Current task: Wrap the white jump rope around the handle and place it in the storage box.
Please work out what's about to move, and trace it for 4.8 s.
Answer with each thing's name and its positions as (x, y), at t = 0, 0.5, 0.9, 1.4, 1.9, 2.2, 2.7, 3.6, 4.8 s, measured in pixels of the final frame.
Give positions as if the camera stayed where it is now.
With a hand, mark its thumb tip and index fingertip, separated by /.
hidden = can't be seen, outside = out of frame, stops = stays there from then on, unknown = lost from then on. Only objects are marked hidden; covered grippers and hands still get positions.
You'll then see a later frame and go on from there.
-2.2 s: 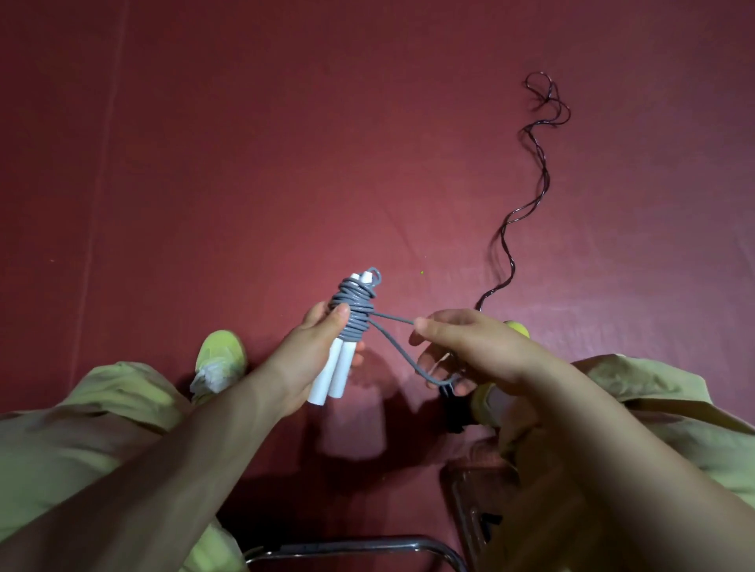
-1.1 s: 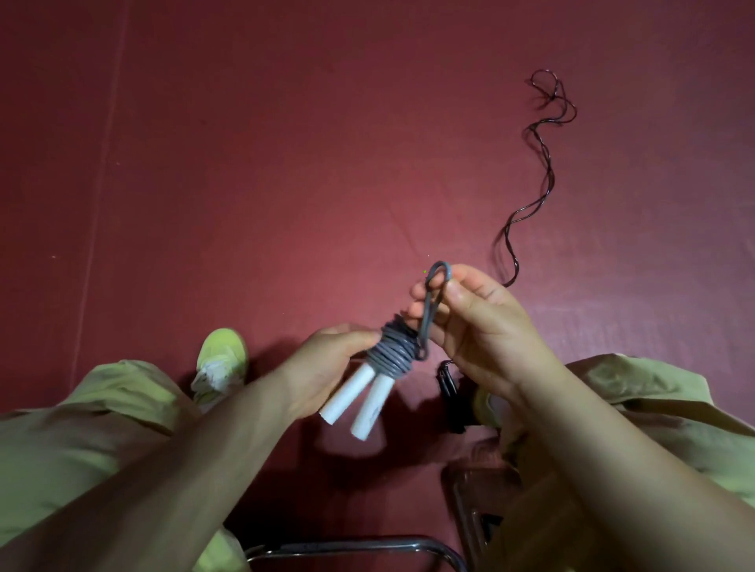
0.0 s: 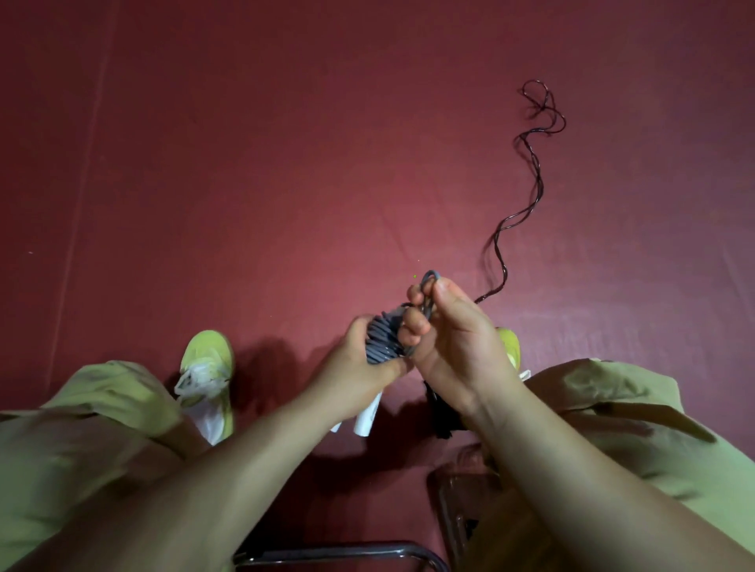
white-handled gray jump rope: (381, 351) (401, 359) (411, 374) (385, 361) (371, 341) (375, 337) (378, 347) (371, 378) (362, 370)
left hand: (416, 356)/(398, 328) (397, 323)/(416, 319) (415, 332)/(449, 348) (401, 331)/(413, 324) (402, 338)/(383, 309) (403, 345)/(387, 312) (403, 361)/(396, 325) (383, 370)/(416, 324) (375, 345)/(397, 302)
right hand: (429, 283)/(424, 290) (465, 250)/(459, 260) (464, 266)/(455, 275) (421, 295)/(424, 305) (420, 299)/(431, 291) (421, 299)/(420, 304) (419, 314)/(423, 321) (409, 322)/(426, 334) (408, 321)/(406, 321)

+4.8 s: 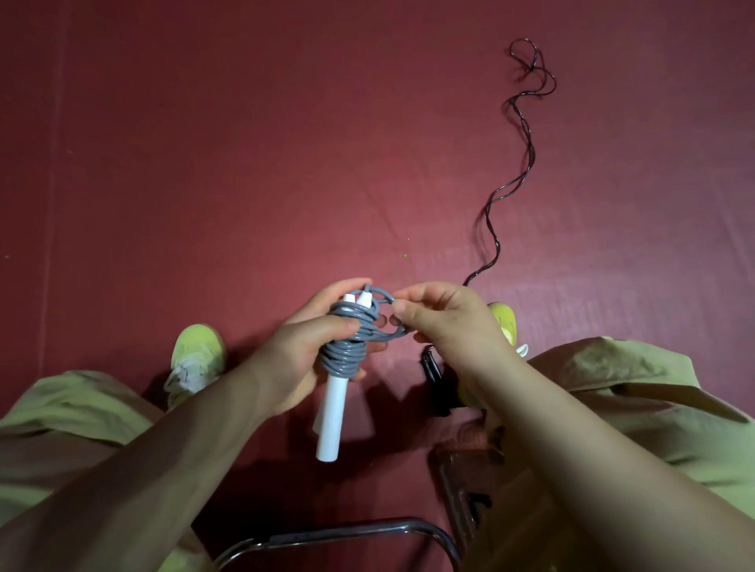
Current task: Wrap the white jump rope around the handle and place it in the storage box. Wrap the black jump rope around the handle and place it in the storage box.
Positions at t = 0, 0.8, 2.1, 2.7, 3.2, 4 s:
white-handled gray jump rope: (343, 357) (355, 386) (565, 529) outside (663, 532) (678, 545)
left hand: (354, 331)/(377, 284) (381, 366)/(398, 313) (583, 440)/(506, 303) outside (710, 527)/(663, 499) outside/(739, 446)
right hand: (390, 304)/(386, 303) (385, 334)/(391, 336) (575, 339)/(585, 364) outside (649, 521)/(627, 523) (737, 482)/(719, 473)

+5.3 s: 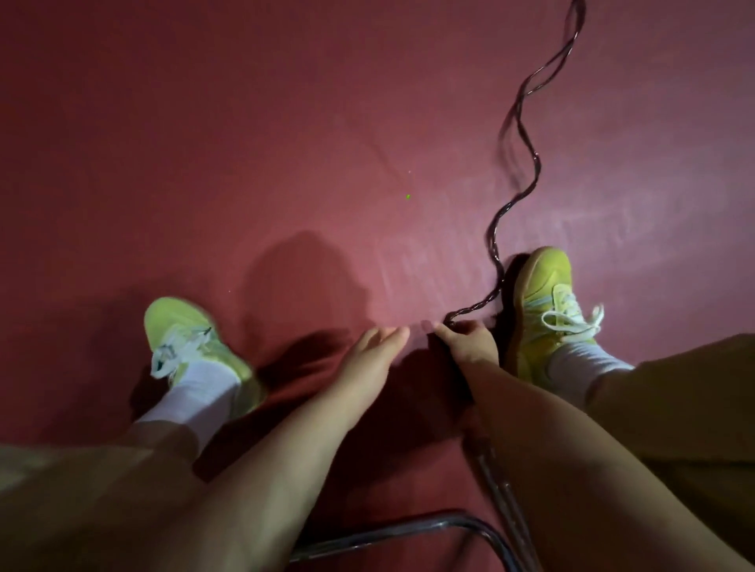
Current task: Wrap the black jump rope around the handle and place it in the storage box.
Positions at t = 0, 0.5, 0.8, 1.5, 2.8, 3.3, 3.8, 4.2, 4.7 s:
black jump rope: (452, 330) (384, 322) (347, 261) (285, 340) (355, 343) (312, 254) (331, 249) (314, 225) (368, 301)
left hand: (405, 330)/(407, 341) (341, 313)/(337, 313) (356, 340)/(346, 363) outside unknown
right hand: (427, 321)/(441, 331) (379, 296)/(381, 303) (311, 202)/(337, 237) unknown

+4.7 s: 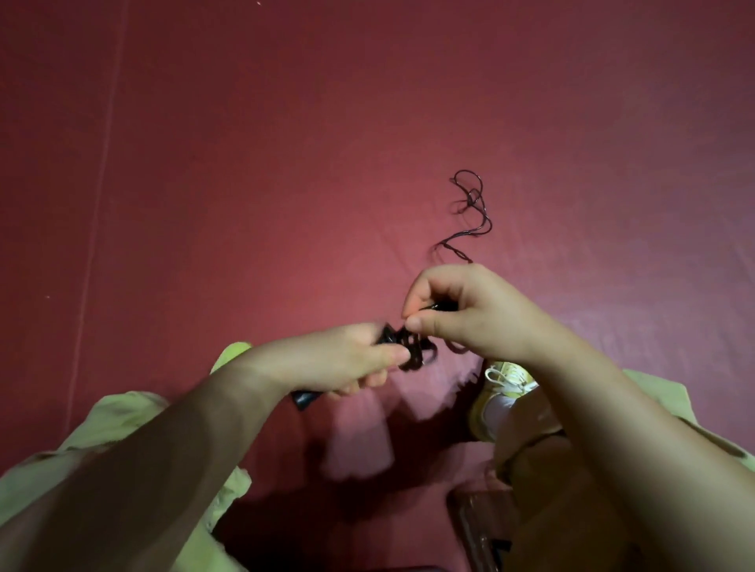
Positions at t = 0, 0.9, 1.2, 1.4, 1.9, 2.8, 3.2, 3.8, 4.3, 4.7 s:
black jump rope: (392, 344) (364, 319) (366, 303) (330, 276) (364, 367) (372, 295) (369, 304) (393, 315) (374, 293) (377, 317)
left hand: (403, 347)/(392, 355) (384, 291)/(393, 325) (374, 313)/(376, 330) (345, 292)/(347, 304) (366, 389)/(358, 389) (386, 309)/(366, 329) (360, 287)/(341, 324) (385, 305)/(428, 357) (381, 301)/(371, 328) (372, 331)/(349, 339)
right hand: (405, 323)/(411, 323) (388, 292)/(399, 319) (399, 273)/(396, 315) (383, 301)/(386, 339) (374, 370)/(398, 373) (381, 286)/(391, 336) (379, 280)/(374, 331) (413, 289)/(412, 316) (400, 269)/(394, 324) (388, 276)/(380, 340)

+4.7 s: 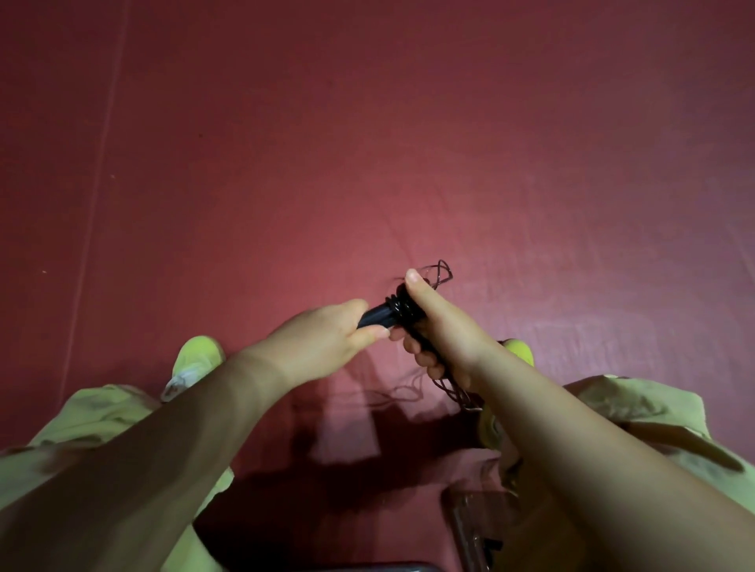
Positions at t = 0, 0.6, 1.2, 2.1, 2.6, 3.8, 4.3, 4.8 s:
black jump rope: (389, 313) (389, 312) (396, 300) (386, 299) (416, 308) (386, 314) (388, 323) (405, 297)
left hand: (384, 326)/(359, 333) (392, 333)/(365, 330) (386, 277)/(419, 338) (391, 300)/(369, 334) (422, 367)/(426, 371) (379, 311)/(353, 329) (372, 339)/(365, 324) (393, 292)/(412, 343)
right hand: (404, 271)/(392, 336) (409, 279)/(399, 327) (419, 247)/(397, 312) (406, 267)/(391, 324) (421, 285)/(422, 306) (399, 284)/(381, 326) (400, 291)/(391, 346) (421, 271)/(406, 298)

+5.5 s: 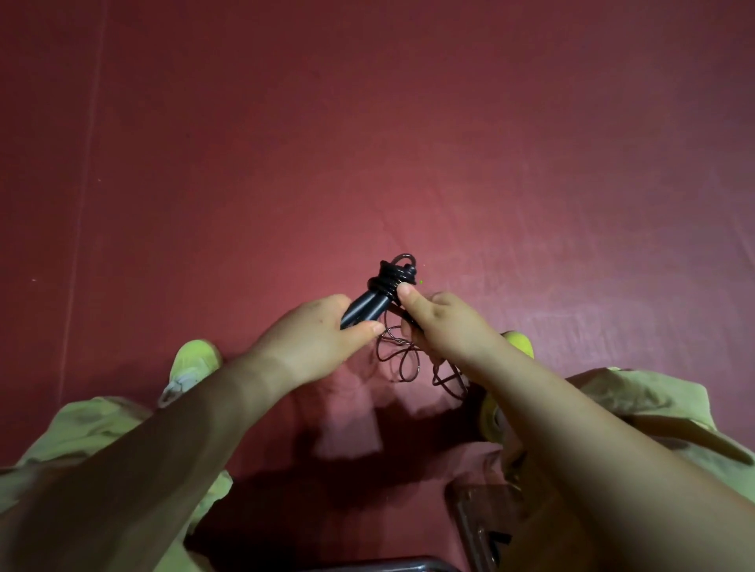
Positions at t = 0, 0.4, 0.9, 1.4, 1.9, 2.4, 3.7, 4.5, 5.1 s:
black jump rope: (380, 295) (381, 315) (379, 312) (392, 266) (379, 308) (392, 272) (414, 307) (406, 297) (406, 297)
left hand: (380, 321)/(349, 331) (380, 334)/(349, 319) (372, 291)/(400, 364) (382, 266)/(370, 319) (382, 321)/(337, 336) (331, 261)/(399, 352) (381, 315)/(365, 348) (407, 339)/(402, 355) (380, 286)/(403, 352)
right hand: (397, 281)/(403, 333) (387, 277)/(393, 343) (392, 268)/(400, 327) (410, 246)/(422, 318) (395, 275)/(385, 341) (413, 241)/(402, 311) (427, 276)/(438, 333) (425, 263)/(428, 314) (429, 267)/(419, 332)

